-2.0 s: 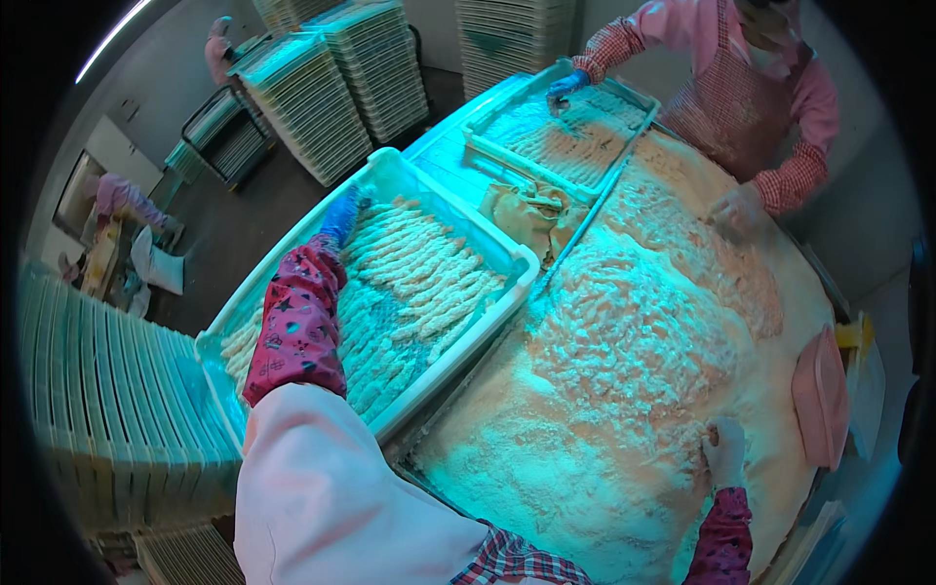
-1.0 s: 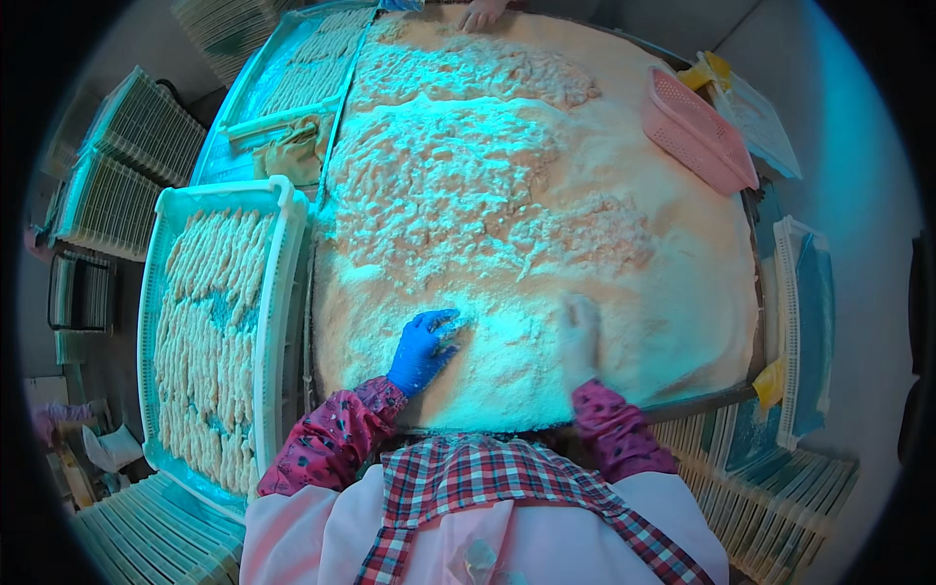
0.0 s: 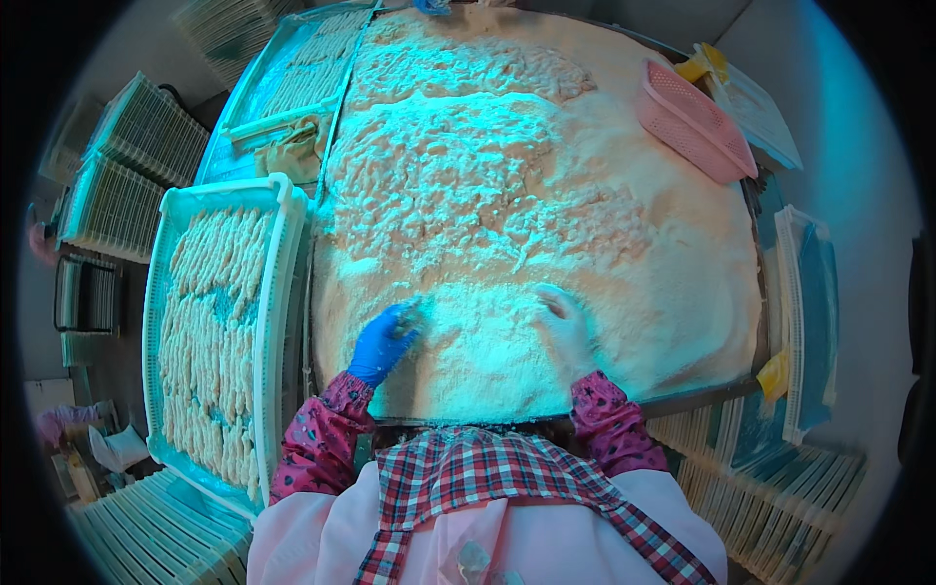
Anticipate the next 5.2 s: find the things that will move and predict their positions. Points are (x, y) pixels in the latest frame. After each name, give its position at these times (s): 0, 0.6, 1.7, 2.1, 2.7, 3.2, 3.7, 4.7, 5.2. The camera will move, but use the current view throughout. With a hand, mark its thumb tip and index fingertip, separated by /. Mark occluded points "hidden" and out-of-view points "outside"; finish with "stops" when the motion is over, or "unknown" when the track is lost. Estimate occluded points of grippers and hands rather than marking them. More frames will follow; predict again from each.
breaded meat strip: (412, 310) (425, 312) (388, 333) (374, 341) (337, 342) (421, 329) hidden hidden hidden
left hand: (411, 332)/(411, 302) (422, 311)/(430, 298) (400, 297)/(441, 277) (347, 316)/(375, 306) (337, 329)/(344, 319) (391, 296)/(425, 277) (451, 387)/(440, 295) (478, 347)/(477, 289) (462, 368)/(454, 282)
right hand: (539, 310)/(537, 291) (528, 318)/(528, 304) (436, 322)/(433, 270) (458, 320)/(462, 302) (508, 300)/(506, 290) (469, 312)/(467, 284) (442, 387)/(413, 340) (448, 412)/(421, 352) (453, 351)/(473, 289)

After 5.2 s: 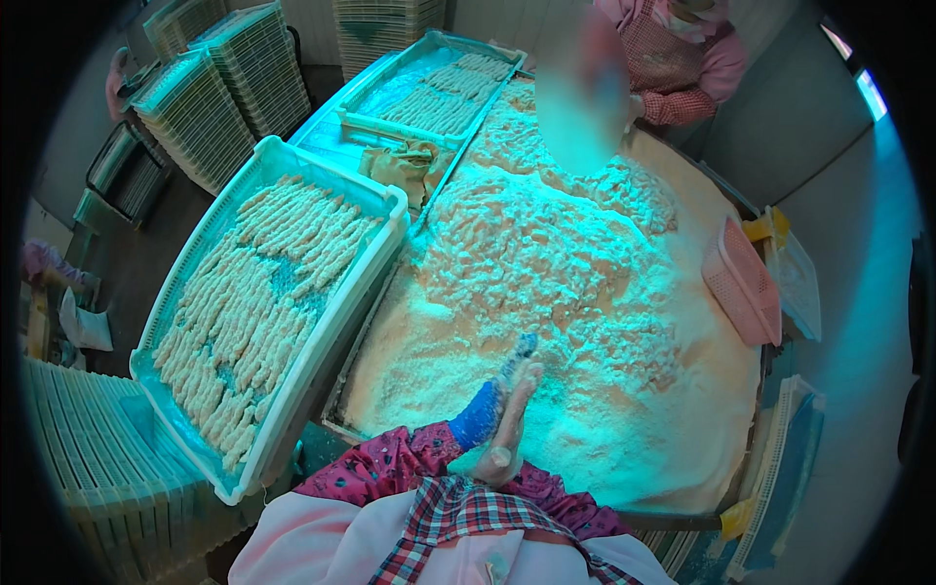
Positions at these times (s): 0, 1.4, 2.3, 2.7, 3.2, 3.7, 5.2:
breaded meat strip: hidden (519, 258) (535, 351) (541, 391) (481, 383) hidden hidden
left hand: (520, 434)/(536, 361) (171, 318)/(173, 308) (165, 333)/(166, 323) (236, 331)/(231, 298) (468, 397)/(484, 375) (507, 397)/(509, 366) (253, 279)/(268, 264)
right hand: (501, 415)/(535, 368) (523, 271)/(528, 262) (550, 264)/(554, 261) (540, 408)/(541, 378) (573, 421)/(580, 407) (503, 386)/(521, 342) (509, 399)/(509, 385)

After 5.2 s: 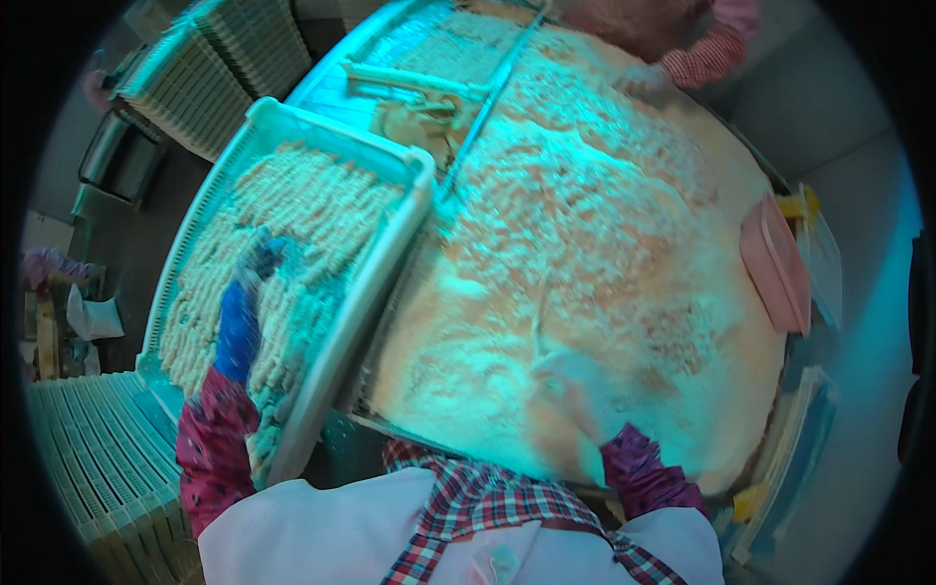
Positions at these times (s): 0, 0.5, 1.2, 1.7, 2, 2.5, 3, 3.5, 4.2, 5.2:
breaded meat strip: (540, 322) (559, 374) (448, 293) (335, 209) (238, 181) hidden hidden hidden hidden hidden
left hand: (254, 266)/(271, 244) (535, 387)/(549, 364) (530, 369)/(532, 348) (297, 186)/(331, 173) (226, 150)/(243, 157) (207, 154)/(217, 156) (183, 283)/(181, 270) (213, 343)/(206, 317) (288, 390)/(286, 372) unknown
right hand: (544, 385)/(545, 372) (612, 397)/(638, 381) (535, 366)/(545, 326) (535, 197)/(533, 182) (535, 203)/(535, 185) (539, 206)/(540, 194) (552, 201)/(552, 192) (579, 257)/(578, 250) (609, 414)/(616, 399) (439, 400)/(453, 368)

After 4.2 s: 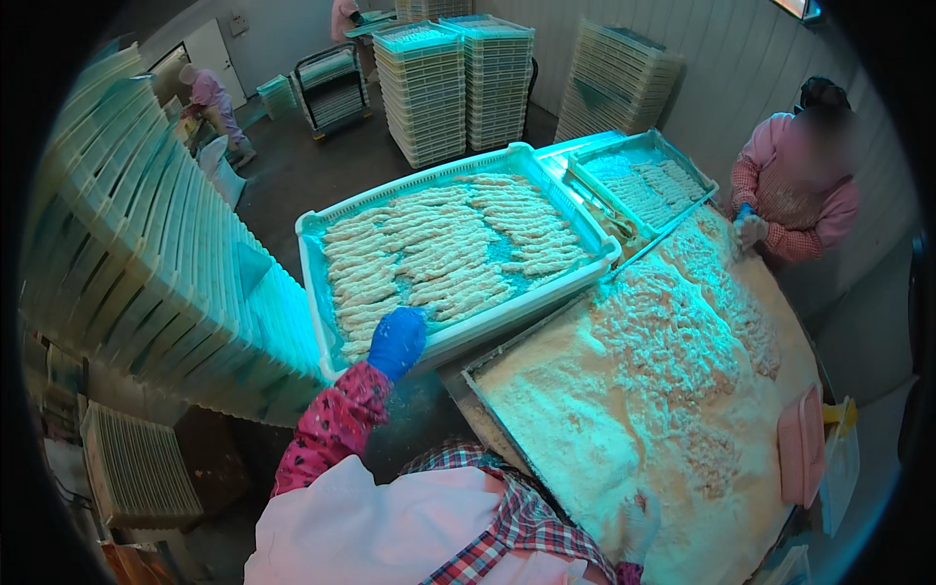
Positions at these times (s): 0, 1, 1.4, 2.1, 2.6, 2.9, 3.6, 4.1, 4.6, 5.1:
white perforated plastic tray: hidden hidden hidden outside (382, 129) (369, 161) (359, 180) (364, 178) (412, 226) (419, 249)
blue plastic liner sheet: hidden hidden hidden outside (348, 110) (327, 137) (338, 143) (344, 142) (409, 211) (417, 243)
right hand: (629, 502)/(639, 494) (528, 406)/(555, 387) (482, 395)/(509, 378) (507, 474)/(541, 474) (508, 471)/(533, 470) (541, 426)/(550, 427) (483, 227)/(479, 225) (513, 213)/(511, 213) (547, 273)/(546, 266) (549, 278)/(548, 273)

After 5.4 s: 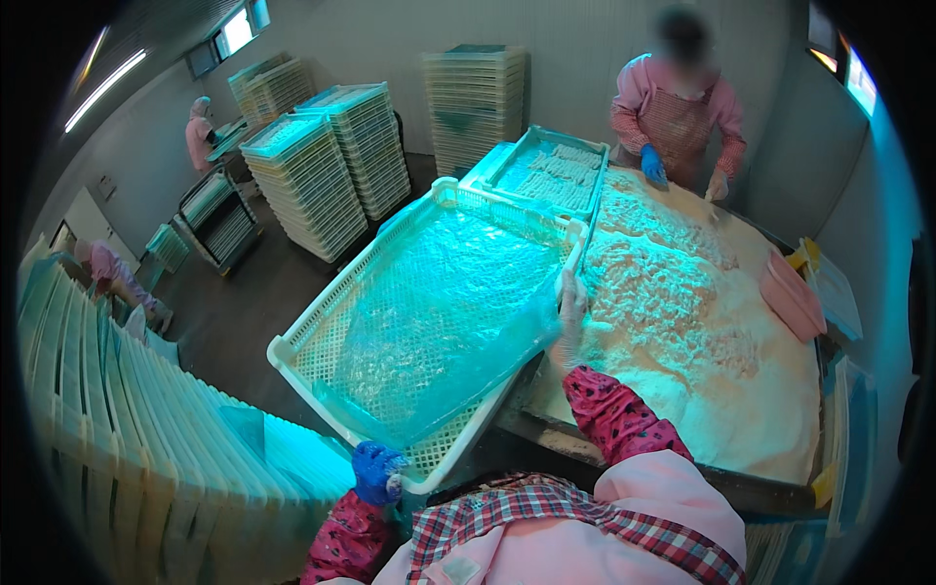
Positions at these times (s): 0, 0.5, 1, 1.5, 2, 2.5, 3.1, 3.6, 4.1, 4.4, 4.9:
white perforated plastic tray: (431, 328) (438, 315) (451, 307) stops
blue plastic liner sheet: (442, 319) (454, 311) (494, 257) (473, 283) (466, 277) (544, 211) (538, 152) (390, 145) (434, 281) (438, 308) (441, 312)
left hand: (403, 475)/(406, 463) (390, 450)/(390, 445) (492, 341)/(513, 326) (493, 236)/(497, 223) (493, 178)/(496, 171) (573, 137)/(572, 123) (351, 82)/(353, 85) (230, 304)/(231, 291) (393, 434)/(409, 411) (439, 464)/(450, 441) (353, 328)/(340, 326)
right hand: (544, 300)/(568, 273) (549, 306)/(529, 291) (500, 274)/(486, 269) (512, 280)/(506, 241) (521, 253)/(505, 242) (602, 155)/(605, 148) (591, 84)/(595, 78) (536, 144)/(528, 135) (553, 238)/(545, 239) (573, 255)/(566, 259) (425, 290)/(410, 263)

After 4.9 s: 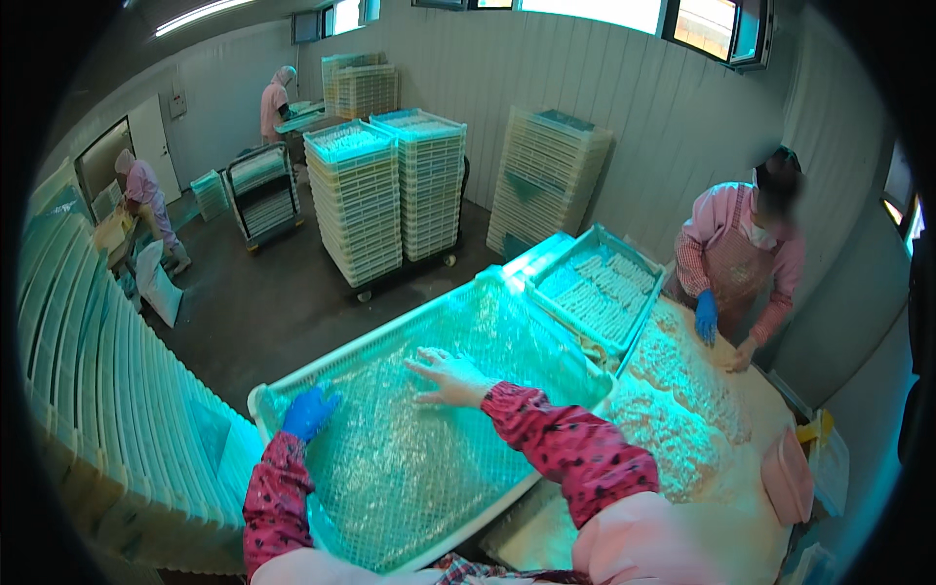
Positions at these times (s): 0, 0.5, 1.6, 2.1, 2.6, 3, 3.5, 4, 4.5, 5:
blue plastic liner sheet: (431, 421) (463, 423) stops
breaded meat strip: hidden hidden (624, 541) (646, 544) (610, 559) (634, 458) (562, 392) (546, 395) hidden hidden
left hand: (338, 397)/(327, 385) (302, 381)/(308, 376) (599, 564)/(623, 534) (630, 539)/(625, 536) (616, 544)/(622, 539) (630, 444)/(640, 434) (577, 377)/(568, 377) (562, 370)/(560, 377) (580, 531)/(592, 502) (616, 572)/(632, 554)
right hand: (423, 391)/(418, 354) (664, 420)/(653, 413) (627, 568)/(638, 552) (667, 560)/(679, 544) (667, 552)/(684, 530) (712, 550)/(718, 543) (711, 550)/(718, 546) (708, 549)/(716, 542) (698, 563)/(702, 559) (701, 565)/(708, 559)

